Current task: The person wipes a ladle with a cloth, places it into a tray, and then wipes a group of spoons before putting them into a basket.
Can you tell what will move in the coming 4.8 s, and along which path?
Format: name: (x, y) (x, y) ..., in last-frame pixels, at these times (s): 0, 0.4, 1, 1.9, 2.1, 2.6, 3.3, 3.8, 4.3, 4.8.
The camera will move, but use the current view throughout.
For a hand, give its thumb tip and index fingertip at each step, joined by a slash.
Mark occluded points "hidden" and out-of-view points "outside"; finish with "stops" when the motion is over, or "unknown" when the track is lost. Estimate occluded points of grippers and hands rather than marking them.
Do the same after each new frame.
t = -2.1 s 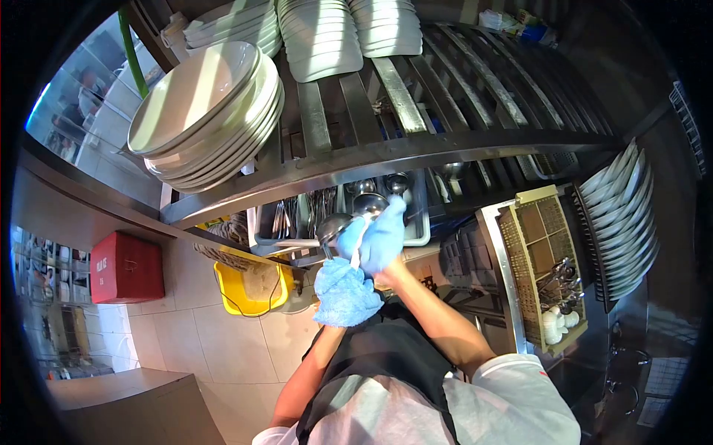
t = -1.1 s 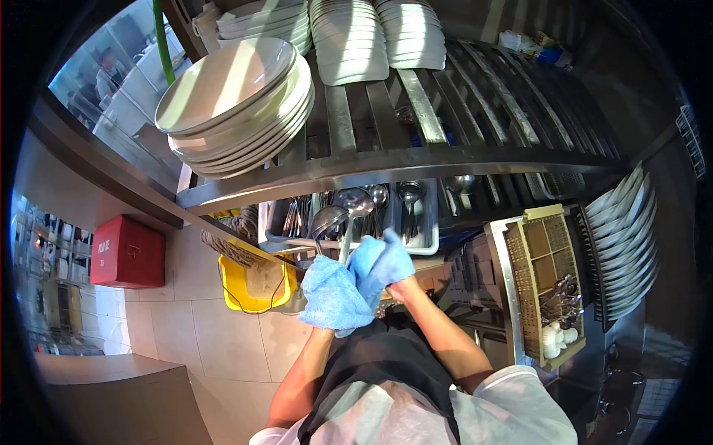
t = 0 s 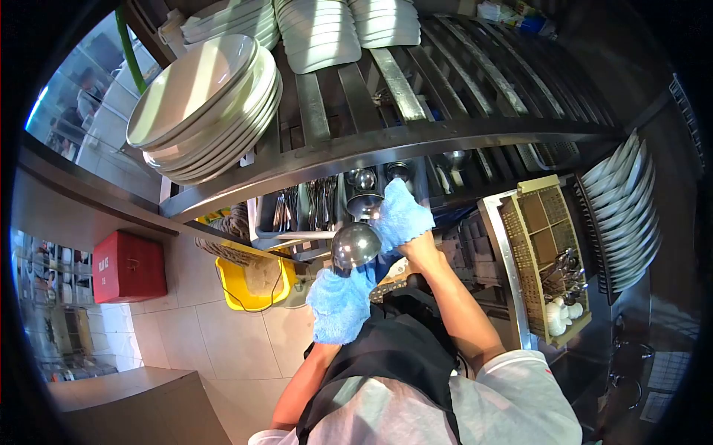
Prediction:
blue cloth: (365, 273) (363, 271) (363, 282) (367, 279) (365, 281) (358, 293) (369, 295) (366, 296) (366, 294) (362, 285)
steel ladle: (363, 214) (361, 212) (378, 218) (402, 222) (404, 220) (405, 292) (396, 232) (403, 239) (403, 241) (357, 244)
steel ladle: (353, 253) (343, 253) (345, 233) (337, 239) (323, 242) (313, 246) (314, 252) (319, 257) (317, 257) (323, 240)
left hand: (363, 291)/(349, 281) (361, 295)/(349, 284) (379, 281)/(369, 271) (378, 282)/(359, 278) (369, 289)/(351, 282) (357, 295)/(345, 290) (346, 295)/(338, 292) (346, 294)/(339, 293) (346, 296)/(339, 293) (366, 274)/(359, 272)
right hand: (383, 207)/(390, 196) (375, 231)/(382, 216) (366, 249)/(370, 249) (395, 235)/(387, 236) (405, 234)/(396, 238) (387, 289)/(387, 263) (407, 259)/(406, 264) (413, 250)/(402, 256) (408, 247)/(389, 257) (380, 278)/(377, 271)

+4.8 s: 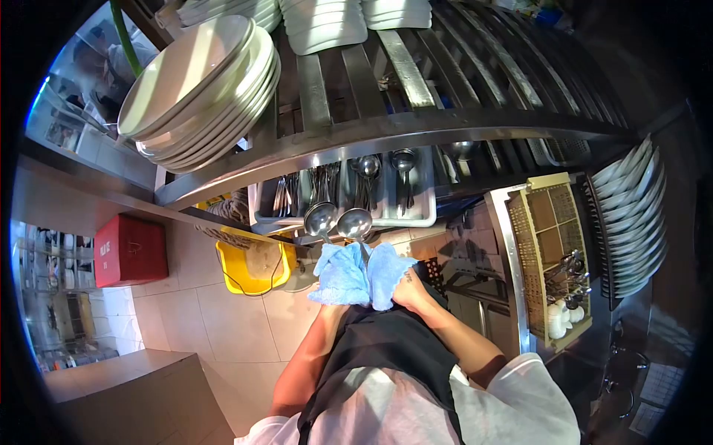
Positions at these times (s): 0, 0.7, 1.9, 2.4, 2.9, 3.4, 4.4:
blue cloth: (361, 276) (356, 252) (359, 259) (362, 263) (379, 259) (386, 257) (378, 241)
steel ladle: (358, 234) (363, 220) (337, 232) (361, 218) (400, 213) (316, 218) (382, 210)
steel ladle: (322, 228) (346, 218) (324, 195) (347, 204) (338, 210) (309, 210) (373, 203)
left hand: (365, 264)/(358, 262) (354, 245)/(352, 247) (351, 229)/(355, 242) (372, 240)/(366, 237) (353, 237)/(354, 229) (343, 258)/(340, 248) (382, 259)/(377, 249)
right hand: (380, 270)/(377, 262) (379, 227)/(380, 210) (417, 220)/(389, 211) (378, 272)/(378, 270) (415, 245)/(411, 243) (478, 200)/(440, 191) (395, 201)/(393, 194)

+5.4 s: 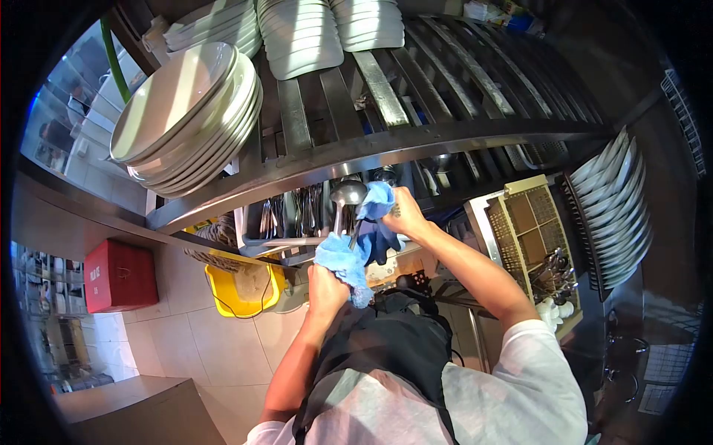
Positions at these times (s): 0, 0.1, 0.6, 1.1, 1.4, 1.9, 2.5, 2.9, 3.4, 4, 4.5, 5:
blue cloth: (356, 245) (356, 246) (346, 243) (372, 252) (373, 266) (377, 260) (376, 263) (370, 251) (374, 254) (372, 267) (366, 270) (370, 247)
steel ladle: (359, 225) (358, 227) (360, 215) (376, 226) (394, 218) (392, 223) (394, 226) (378, 224) (395, 221) (391, 192) (385, 184) (385, 184)
steel ladle: (343, 207) (340, 204) (333, 204) (349, 216) (357, 226) (355, 224) (360, 219) (363, 209) (368, 215) (352, 239) (366, 245) (367, 229)
left hand: (356, 262)/(355, 255) (352, 259)/(350, 252) (337, 263)/(340, 257) (354, 268)/(360, 255) (370, 269)/(371, 252) (370, 275)/(378, 262) (366, 276)/(373, 268) (356, 273)/(357, 266) (371, 269)/(376, 262) (349, 277)/(355, 271) (348, 284)/(349, 276) (351, 257)/(356, 252)
right hand: (382, 205)/(373, 190) (380, 206)/(372, 199) (374, 207)/(374, 196) (394, 202)/(393, 195) (388, 218)/(377, 230) (394, 222)/(394, 212) (403, 205)/(409, 196) (399, 213)/(395, 198) (411, 206)/(404, 203) (392, 211)/(385, 225) (399, 236)/(389, 222) (395, 202)/(386, 188)

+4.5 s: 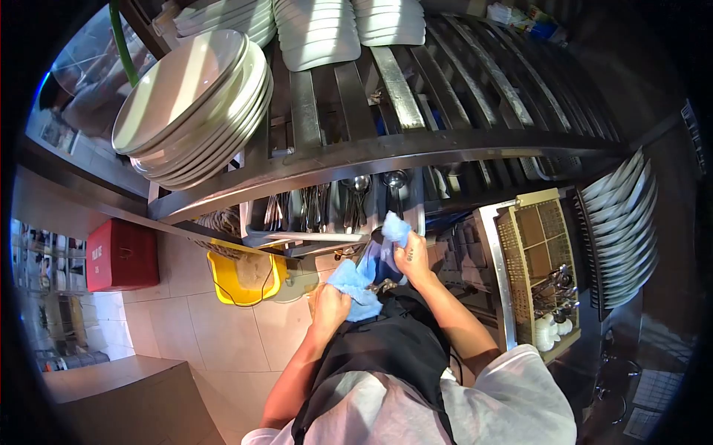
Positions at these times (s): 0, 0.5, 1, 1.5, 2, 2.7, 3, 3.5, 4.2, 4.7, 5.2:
blue cloth: (369, 273) (378, 255) (369, 256) (353, 295) (341, 299) (332, 248) (332, 247) (339, 238) (370, 286) (317, 316) (363, 345)
steel ladle: (371, 247) (373, 233) (384, 216) (296, 224) (226, 258) (289, 267) (357, 220) (349, 218) (396, 217) (403, 193) (403, 193)
left hand: (350, 286)/(351, 277) (355, 259)/(360, 254) (360, 258)/(371, 248) (284, 283)/(291, 268) (235, 304)/(245, 289) (323, 283)/(317, 287) (345, 274)/(348, 273) (331, 271)/(339, 268) (358, 285)/(365, 281) (208, 293)/(210, 280) (323, 310)/(324, 289)
right hand: (405, 241)/(396, 225) (404, 206)/(396, 191) (388, 215)/(380, 213) (448, 225)/(422, 221) (399, 254)/(391, 240) (361, 227)/(358, 223) (386, 193)/(387, 191) (370, 196)/(368, 196) (393, 230)/(385, 239) (421, 270)/(385, 277) (378, 344)/(377, 331)

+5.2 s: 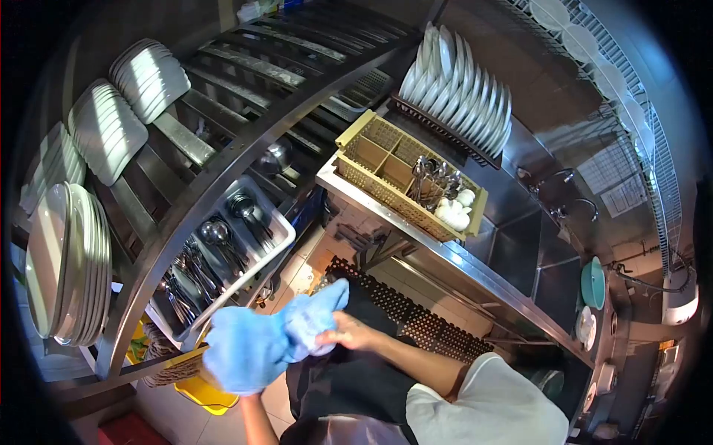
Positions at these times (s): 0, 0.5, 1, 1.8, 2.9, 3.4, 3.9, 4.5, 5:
blue cloth: (273, 339) (289, 339) (339, 251) hidden hidden hidden hidden hidden hidden
bunch of steel spoons: (435, 181) (435, 181) (435, 181) (435, 181) (435, 181) (430, 175) (423, 173) (419, 173) (433, 164)
left hand: (261, 347)/(249, 332) (295, 330)/(281, 317) (308, 311)/(288, 294) (283, 347)/(279, 340) (425, 191)/(413, 159) (435, 190)/(424, 160) (428, 176)/(424, 157) (433, 172)/(427, 157) (453, 161)/(446, 142)
right hand: (321, 337)/(313, 329) (339, 359)/(300, 284) (384, 247)/(325, 192) unknown

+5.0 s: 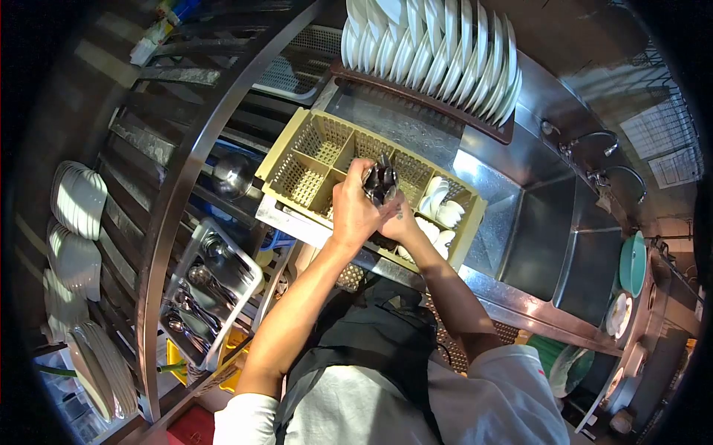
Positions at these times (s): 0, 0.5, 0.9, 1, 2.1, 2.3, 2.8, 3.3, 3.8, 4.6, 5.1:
blue cloth: hidden hidden hidden hidden hidden hidden hidden outside (287, 399) (268, 403) (253, 432)
bunch of steel spoons: (380, 185) (432, 173) (376, 210) (365, 219) (296, 320) (293, 320) (268, 326) (260, 372) (264, 370) (312, 401) (324, 358)
left hand: (397, 192)/(378, 164) (424, 214)/(375, 119) (312, 283)/(308, 262) (314, 290)/(310, 269) unknown
right hand: (363, 206)/(360, 191) (376, 193)/(378, 173) (350, 237)/(361, 256) (341, 248)/(352, 266) (290, 357)/(306, 361) (282, 353)/(298, 359) (262, 365)/(278, 367) (265, 409)/(258, 400) (261, 412)/(265, 398) (285, 407)/(288, 394) (301, 378)/(308, 363)

